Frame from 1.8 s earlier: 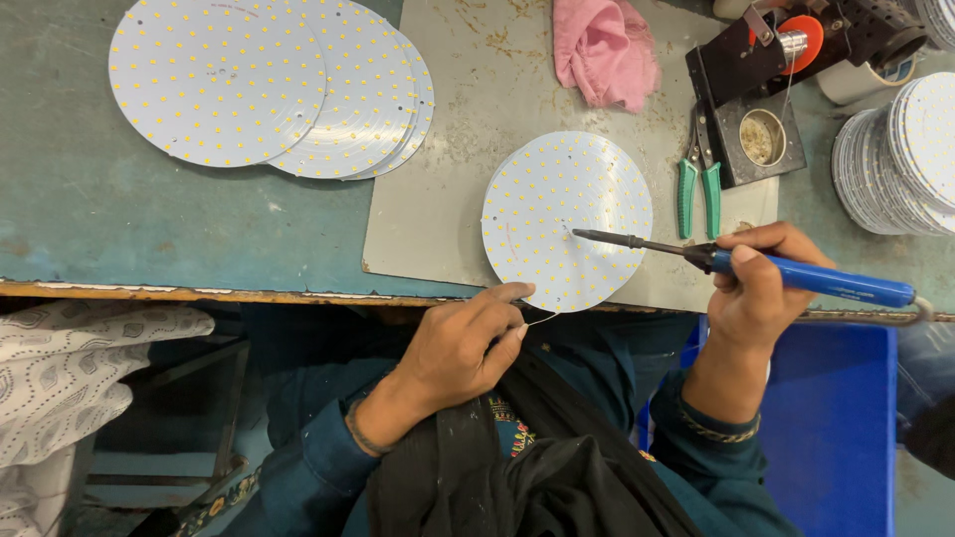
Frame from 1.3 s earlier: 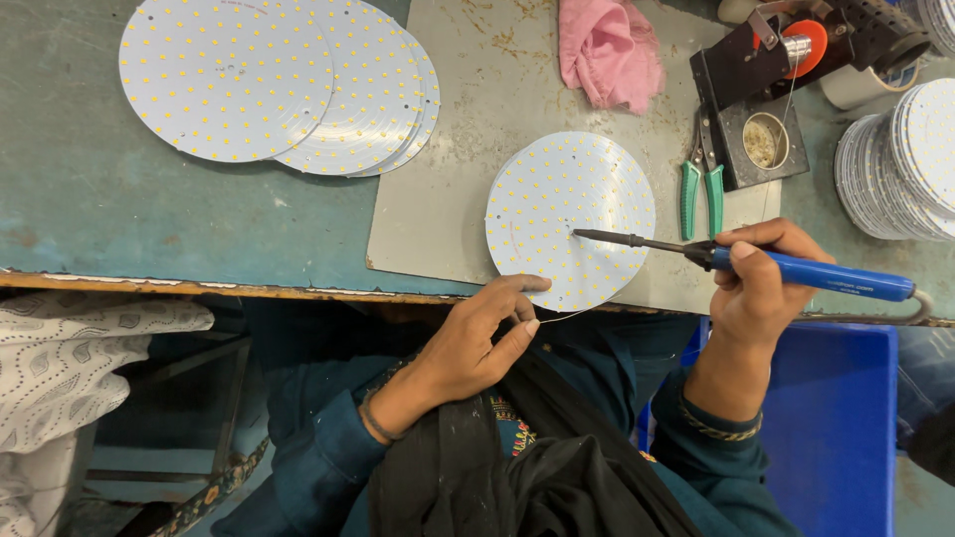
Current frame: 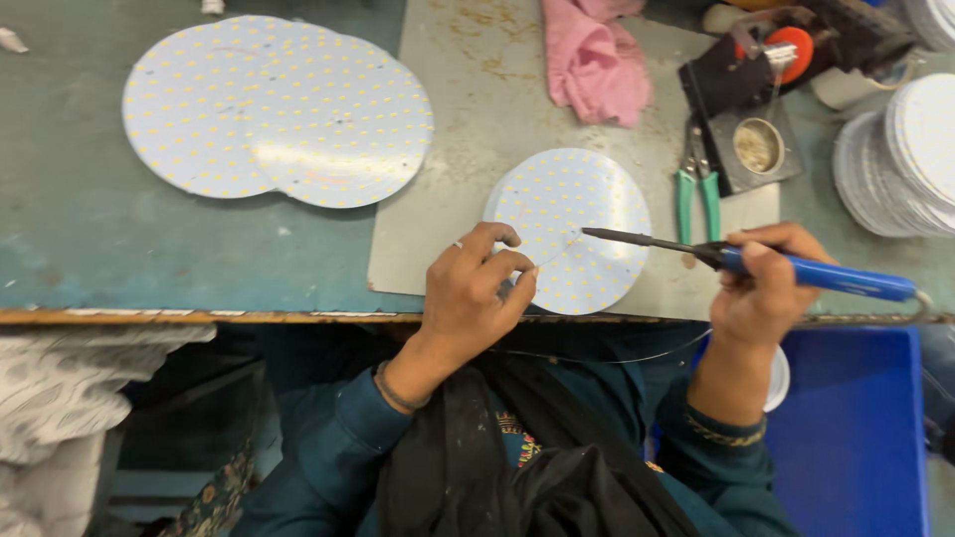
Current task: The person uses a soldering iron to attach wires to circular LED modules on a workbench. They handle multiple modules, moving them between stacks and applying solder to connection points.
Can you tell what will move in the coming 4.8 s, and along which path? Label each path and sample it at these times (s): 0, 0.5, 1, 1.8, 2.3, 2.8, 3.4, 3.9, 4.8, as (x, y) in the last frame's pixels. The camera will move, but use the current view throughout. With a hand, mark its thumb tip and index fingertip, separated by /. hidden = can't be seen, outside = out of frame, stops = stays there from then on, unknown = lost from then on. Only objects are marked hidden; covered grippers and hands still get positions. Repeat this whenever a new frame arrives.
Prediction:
blue soldering iron: (758, 263) (744, 257) (742, 257) (743, 257) (744, 267) (764, 269) (795, 260) (752, 267) (725, 253)
thin solder wire: (549, 258) (549, 263) (548, 265) (556, 257) (554, 266) hidden hidden (527, 256) (556, 244)
round white LED board: (571, 231) (571, 231) (571, 231) (571, 231) (571, 231) (571, 231) (443, 210) (329, 117) (329, 117)
left hand: (532, 274)/(523, 274) (531, 276)/(523, 276) (526, 281)/(517, 281) (541, 268)/(530, 269) (537, 276)/(528, 276) (546, 305)/(538, 296) (372, 253)/(370, 256) (516, 266)/(510, 264) (545, 260)/(536, 258)
right hand: (765, 253)/(740, 250) (747, 246)/(730, 242) (743, 243)/(724, 239) (750, 246)/(730, 244) (748, 255)/(726, 253) (772, 258)/(754, 254) (813, 258)/(796, 265) (766, 259)/(747, 252) (724, 239)/(707, 235)

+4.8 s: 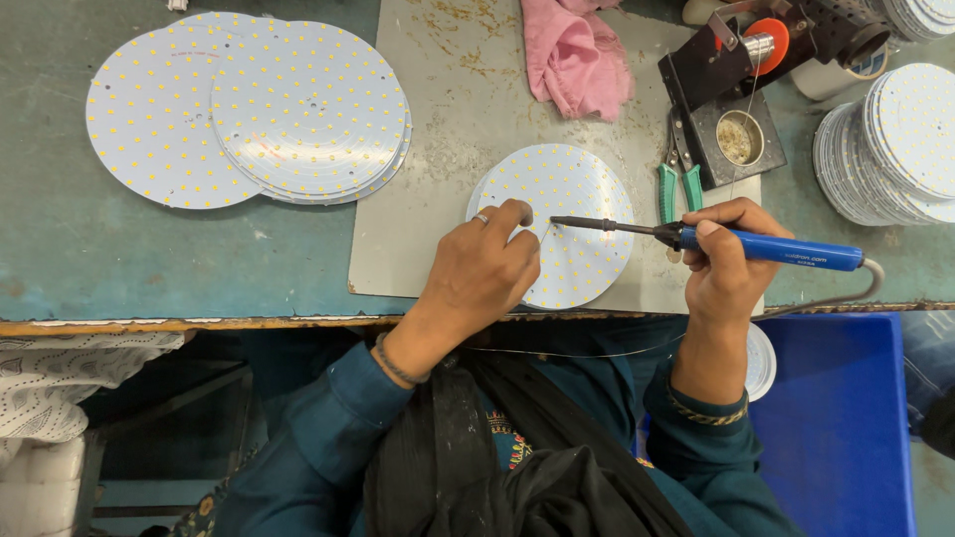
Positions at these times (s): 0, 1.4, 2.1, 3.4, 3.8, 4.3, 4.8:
blue soldering iron: (713, 240) (721, 251) (745, 253) (608, 274) (705, 216) (721, 249) (709, 237)
thin solder wire: (543, 236) (544, 249) hidden (560, 298) (513, 258) (531, 257) (533, 253)
round white LED board: (554, 227) (554, 227) (551, 227) (305, 90) stops
left hand: (533, 252)/(523, 250) (536, 265)/(528, 262) (512, 312)/(503, 304) (551, 295)/(545, 300) (475, 284)/(468, 280) (509, 279)/(497, 278) (511, 275)/(501, 272)
right hand: (712, 226)/(695, 223) (720, 241)/(701, 235) (752, 240)/(727, 237) (574, 294)/(595, 273) (683, 233)/(705, 195) (724, 234)/(712, 236) (706, 220)/(697, 219)

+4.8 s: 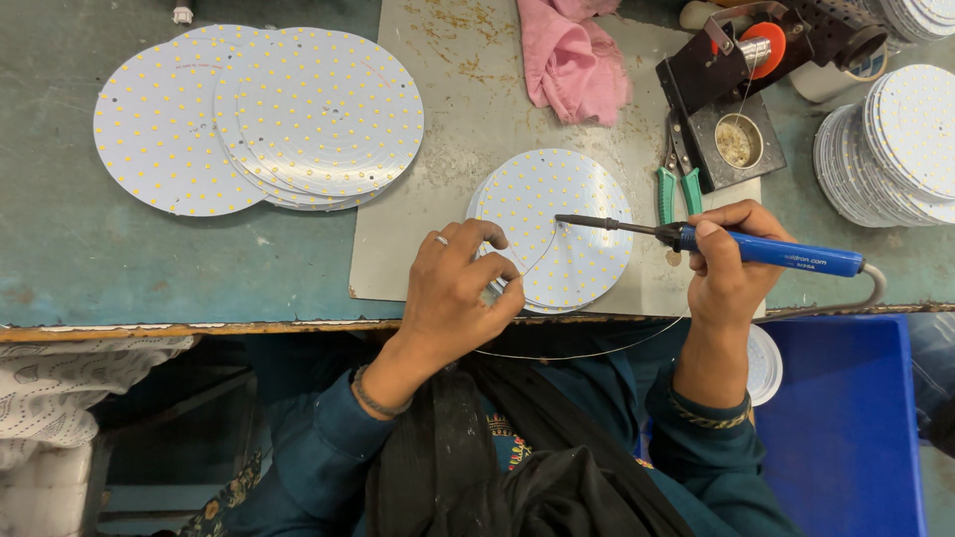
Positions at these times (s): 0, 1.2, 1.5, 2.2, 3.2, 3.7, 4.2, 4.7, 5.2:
blue soldering iron: (713, 242) (729, 252) (742, 253) (700, 256) (653, 216) (635, 200) (715, 267) (608, 242) (609, 191)
thin solder wire: (537, 260) (547, 250) (537, 260) (497, 306) (460, 282) hidden hidden hidden hidden
round white LED board: (554, 228) (554, 228) (554, 228) (520, 238) (502, 281) (491, 262) (480, 224) (554, 280) (535, 249)
left hand: (515, 282)/(506, 279) (529, 265)/(519, 265) (528, 277)/(519, 270) (482, 322)/(472, 312) (442, 322)/(443, 316) (413, 291)/(421, 281) (417, 282)/(427, 282) (477, 309)/(470, 309) (495, 206)/(483, 198)
right hand: (709, 225)/(700, 224) (723, 238)/(714, 237) (740, 237)/(726, 240) (691, 246)/(684, 241) unknown

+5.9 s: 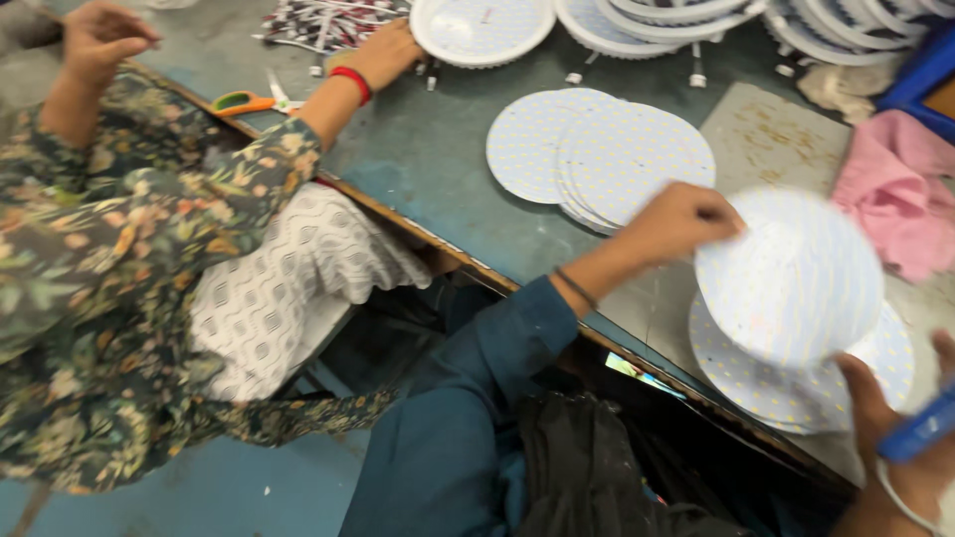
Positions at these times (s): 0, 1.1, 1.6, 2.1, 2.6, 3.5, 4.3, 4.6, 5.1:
blue soldering iron: (918, 433) outside outside outside outside outside outside outside outside
thin solder wire: hidden (747, 375) (757, 372) (753, 365) (752, 359) hidden (810, 354) stops
round white LED board: (788, 277) (661, 178) (661, 178) (661, 178) (661, 178) (661, 178) hidden hidden hidden
round white LED board: hidden (791, 348) (791, 348) (791, 348) (791, 348) (727, 279) (682, 161) stops
left hand: (738, 227)/(738, 224) (718, 379)/(717, 370) (730, 380)/(725, 372) (729, 366)/(725, 360) (731, 365)/(726, 359) (628, 281)/(628, 285) (786, 361)/(781, 354) (784, 366)/(780, 358) (789, 368)/(785, 361)
right hand: (837, 363)/(921, 350) outside outside outside outside/(954, 450) outside outside outside outside

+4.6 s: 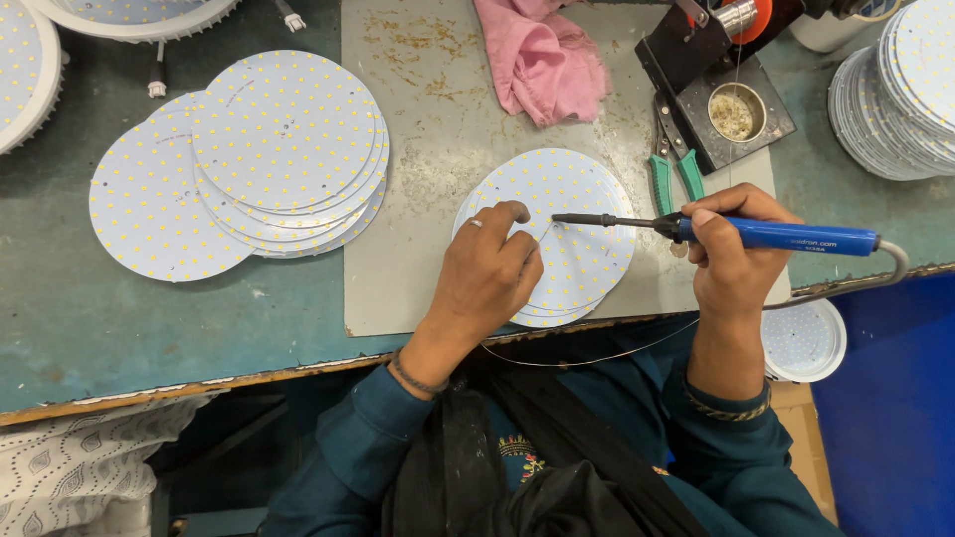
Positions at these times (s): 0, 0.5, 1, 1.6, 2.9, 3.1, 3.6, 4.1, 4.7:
blue soldering iron: (719, 230) (734, 235) (717, 240) (750, 239) (697, 230) (562, 247) (655, 216) (717, 215) (682, 211)
thin solder wire: (545, 233) (548, 234) (547, 241) (428, 266) (530, 272) (548, 273) (509, 289) (490, 280) (493, 276)
round white LED board: (552, 228) (552, 228) (552, 228) (504, 253) (320, 145) stops
left hand: (534, 253)/(526, 251) (538, 252)/(531, 250) (541, 248)/(535, 249) (413, 281)/(405, 279) (454, 227)/(451, 227) (533, 281)/(529, 284) (471, 305)/(464, 306) (470, 312)/(459, 312) (474, 305)/(462, 306)
right hand: (707, 212)/(694, 214) (720, 220)/(705, 223) (700, 223)/(692, 222) (765, 225)/(751, 226) (700, 256)/(702, 213) (540, 286)/(569, 246) (619, 231)/(647, 214) (716, 202)/(711, 196) (672, 193)/(670, 198)

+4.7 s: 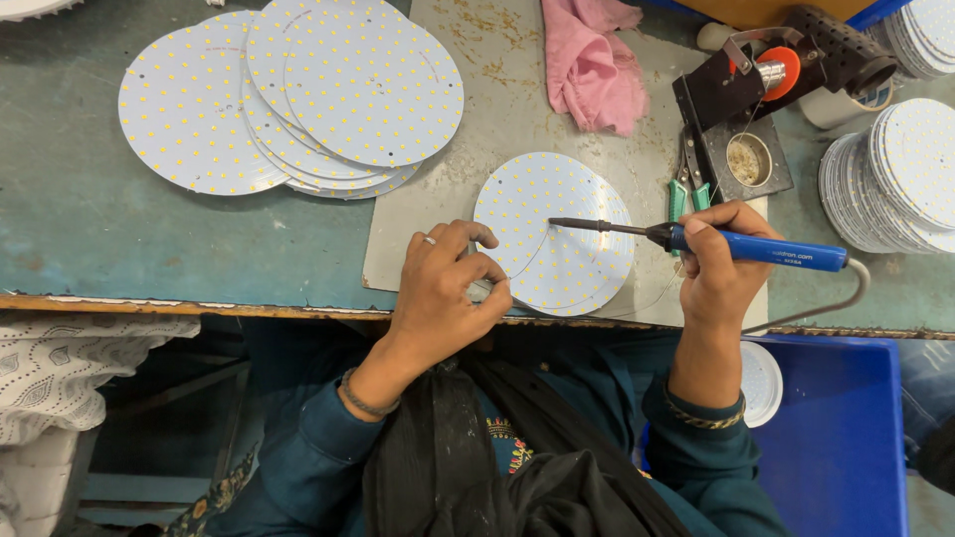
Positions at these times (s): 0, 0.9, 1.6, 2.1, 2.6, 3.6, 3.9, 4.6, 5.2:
blue soldering iron: (701, 240) (714, 251) (722, 253) (700, 255) (729, 256) (798, 238) (770, 240) (728, 255) (728, 253)
thin solder wire: (528, 263) (529, 268) (525, 267) (525, 265) (508, 269) hidden hidden (555, 251) (562, 245)
round white LED board: (551, 233) (551, 233) (551, 233) (551, 233) (542, 233) (387, 169) (373, 144) (337, 78) (337, 78)
left hand: (502, 287)/(491, 286) (503, 294)/(494, 291) (501, 295)/(491, 293) (505, 286)/(495, 286) (492, 279)/(489, 265) (374, 168)/(375, 183) (436, 188)/(433, 192) (535, 267)/(529, 263) (545, 261)/(539, 255)
right hand: (697, 223)/(692, 227) (711, 237)/(701, 239) (715, 239)/(708, 238) (692, 244)/(686, 243) (732, 244)/(721, 246) (859, 278)/(805, 282) (811, 243)/(791, 236) (726, 239)/(718, 241) (720, 236)/(712, 237)

